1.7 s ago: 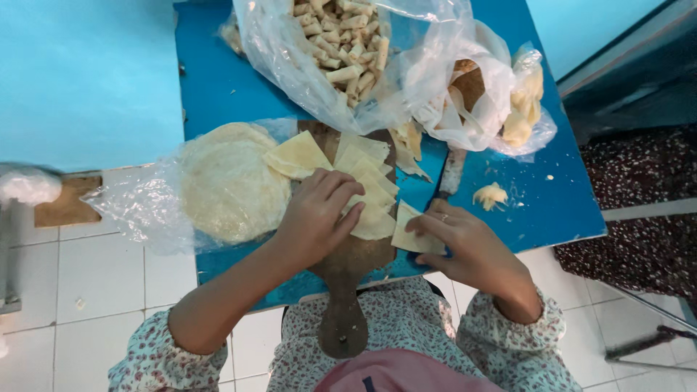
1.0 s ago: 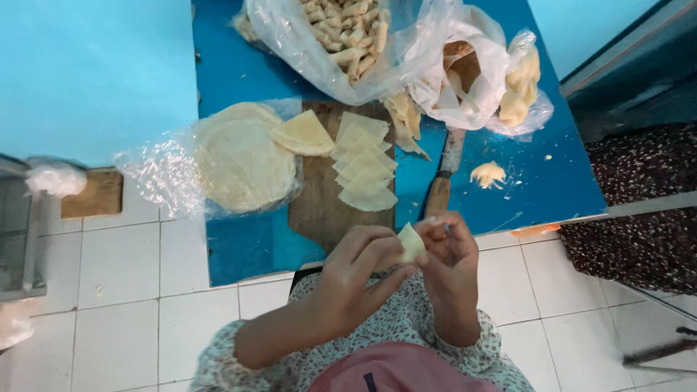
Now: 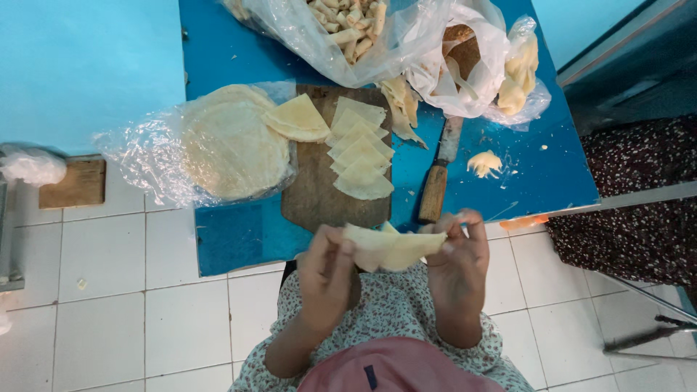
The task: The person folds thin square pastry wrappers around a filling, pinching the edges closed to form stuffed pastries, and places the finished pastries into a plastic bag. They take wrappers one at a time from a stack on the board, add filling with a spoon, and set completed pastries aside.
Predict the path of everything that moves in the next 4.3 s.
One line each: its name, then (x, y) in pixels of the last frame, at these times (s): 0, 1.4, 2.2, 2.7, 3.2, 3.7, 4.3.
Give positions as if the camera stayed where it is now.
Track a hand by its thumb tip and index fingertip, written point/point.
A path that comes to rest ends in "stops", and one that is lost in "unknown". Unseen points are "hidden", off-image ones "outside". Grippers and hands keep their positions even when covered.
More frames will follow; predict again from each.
thin triangular pastry wrapper: (379, 249) (362, 192) (355, 194) stops
thin triangular pastry wrapper: (409, 246) (399, 191) (379, 216) (380, 223) (387, 223) (403, 212) (362, 217)
thin triangular pastry wrapper: (409, 246) (404, 197) (386, 222) (384, 226) (387, 225) (306, 199) (266, 161)
left hand: (351, 241)/(356, 243) (344, 194)/(338, 171) (371, 227)/(361, 204) (387, 242)/(374, 226) (383, 244)/(380, 233) (273, 193)/(275, 185) (348, 225)/(344, 225)
right hand: (443, 245)/(457, 219) (372, 193)/(384, 166) (402, 219)/(420, 174) (399, 233)/(433, 201) (398, 237)/(433, 206) (442, 208)/(455, 194) (404, 221)/(417, 210)

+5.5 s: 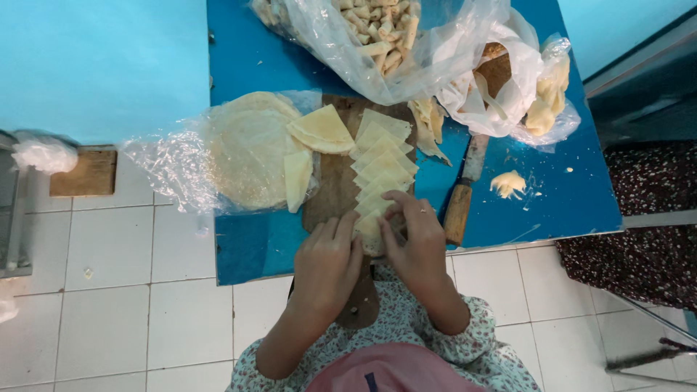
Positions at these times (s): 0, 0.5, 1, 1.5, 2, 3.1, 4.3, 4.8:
thin triangular pastry wrapper: (297, 177) (294, 172) (373, 241) (382, 269) (394, 272) (378, 227) stops
left hand: (358, 238)/(355, 215) (302, 193)/(294, 179) (355, 227)/(355, 222) (377, 281)/(375, 247) (392, 292)/(375, 236) (357, 234)/(363, 193) (363, 225)/(355, 200) (362, 241)/(359, 215)
right hand: (381, 220)/(385, 196) (398, 213)/(412, 195) (382, 266)/(406, 233) (396, 270)/(417, 224) (396, 287)/(407, 250) (395, 237)/(424, 204) (504, 207)/(490, 187) (405, 213)/(374, 200)

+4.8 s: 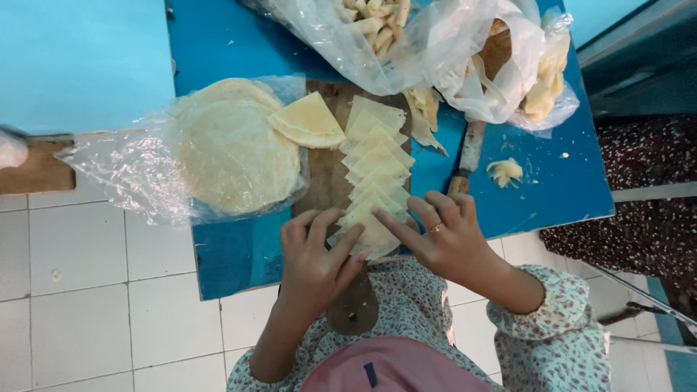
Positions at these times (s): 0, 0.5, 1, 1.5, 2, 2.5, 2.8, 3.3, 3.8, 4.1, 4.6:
left hand: (363, 254)/(359, 226) (360, 250)/(354, 224) (360, 251)/(352, 225) (359, 250)/(351, 224) (361, 249)/(349, 220) (363, 223)/(351, 183) (364, 222)/(353, 186) (363, 216)/(349, 179) stops
right hand: (409, 220)/(376, 209) (408, 226)/(373, 205) (416, 209)/(376, 194) (408, 204)/(370, 185) (419, 177)/(380, 162) (427, 195)/(389, 157) (412, 165)/(373, 141) (417, 149)/(387, 120) (423, 153)/(365, 128) (413, 134)/(384, 113) (407, 139)/(356, 119)

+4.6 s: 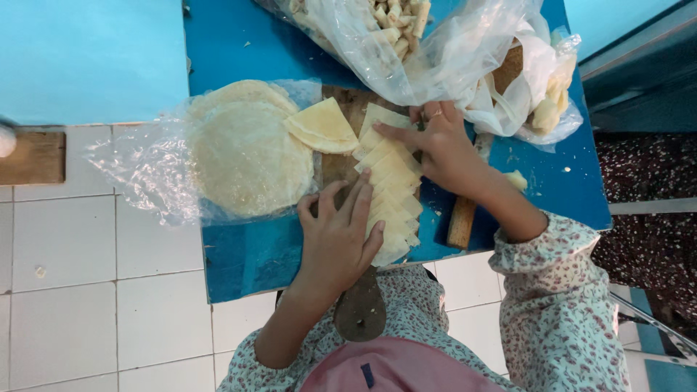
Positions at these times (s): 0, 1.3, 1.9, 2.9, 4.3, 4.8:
small pale plastic spoon: hidden hidden hidden (554, 76) (530, 88) (549, 79)
left hand: (379, 224)/(367, 183) (376, 230)/(363, 190) (385, 239)/(376, 198) (400, 245)/(396, 203) (387, 244)/(379, 199) (394, 244)/(389, 202)
right hand: (426, 149)/(378, 128) (422, 132)/(384, 110) (524, 113)/(547, 99) (565, 97)/(593, 37) (574, 76)/(613, 34) (609, 71)/(655, 35)

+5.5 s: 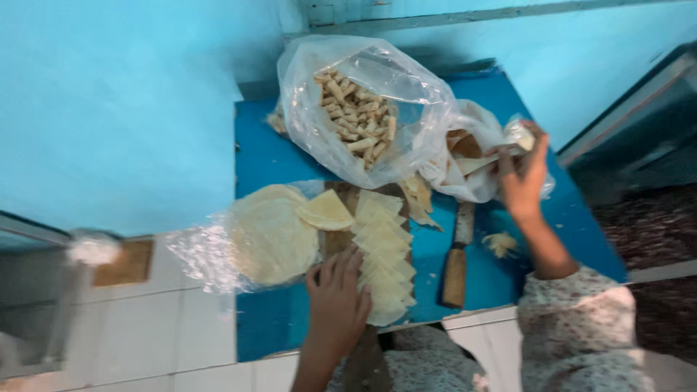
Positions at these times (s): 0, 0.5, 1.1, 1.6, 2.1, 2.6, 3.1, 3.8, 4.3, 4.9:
small pale plastic spoon: (477, 163) (482, 155) (442, 248) (382, 305) (431, 251) (448, 164) stops
left hand: (368, 289)/(359, 253) (369, 285)/(362, 251) (362, 308)/(343, 293) (344, 309)/(340, 295) (342, 306)/(336, 281) (354, 305)/(352, 286) (357, 311)/(354, 286) (358, 310)/(359, 296) (359, 325)/(358, 307) (358, 301)/(358, 296)
right hand: (503, 149)/(523, 125) (520, 144)/(543, 127) (468, 230)/(482, 200) (417, 324)/(421, 316) (444, 274)/(465, 268) (396, 310)/(408, 284) (388, 310)/(408, 292) (364, 314)/(382, 298) (375, 318)/(375, 300) (377, 306)/(377, 284)

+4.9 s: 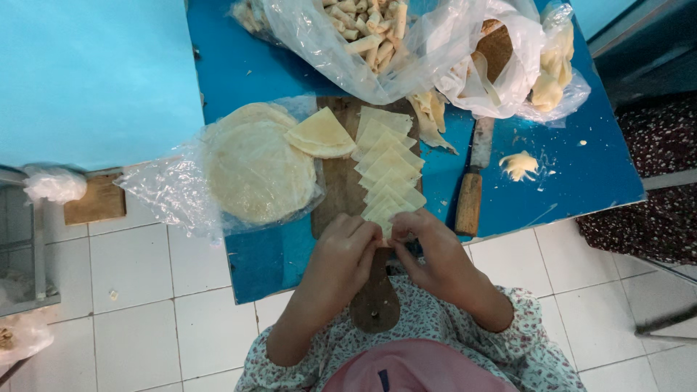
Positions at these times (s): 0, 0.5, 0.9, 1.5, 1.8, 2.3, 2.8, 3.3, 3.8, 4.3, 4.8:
thin triangular pastry wrapper: (384, 231) (384, 227) (386, 227) (387, 225) (388, 226) (390, 224) (384, 219) (382, 215) (382, 211) (389, 206) hidden
left hand: (375, 244)/(375, 239) (380, 255)/(382, 238) (375, 244)/(383, 232) (380, 237)/(380, 225) (380, 242)/(382, 231) (375, 237)/(382, 223) (375, 220)/(376, 191) (372, 230)/(377, 211) (367, 232)/(374, 210) (363, 237)/(371, 217) (368, 237)/(367, 218)
right hand: (395, 247)/(397, 224) (394, 249)/(397, 226) (398, 236)/(403, 203) (399, 237)/(402, 217) (396, 239)/(403, 224) (404, 232)/(408, 218) (399, 228)/(397, 214) (398, 219)/(395, 209) (392, 217)/(398, 199) (399, 214)/(417, 189) (459, 127)/(467, 37)

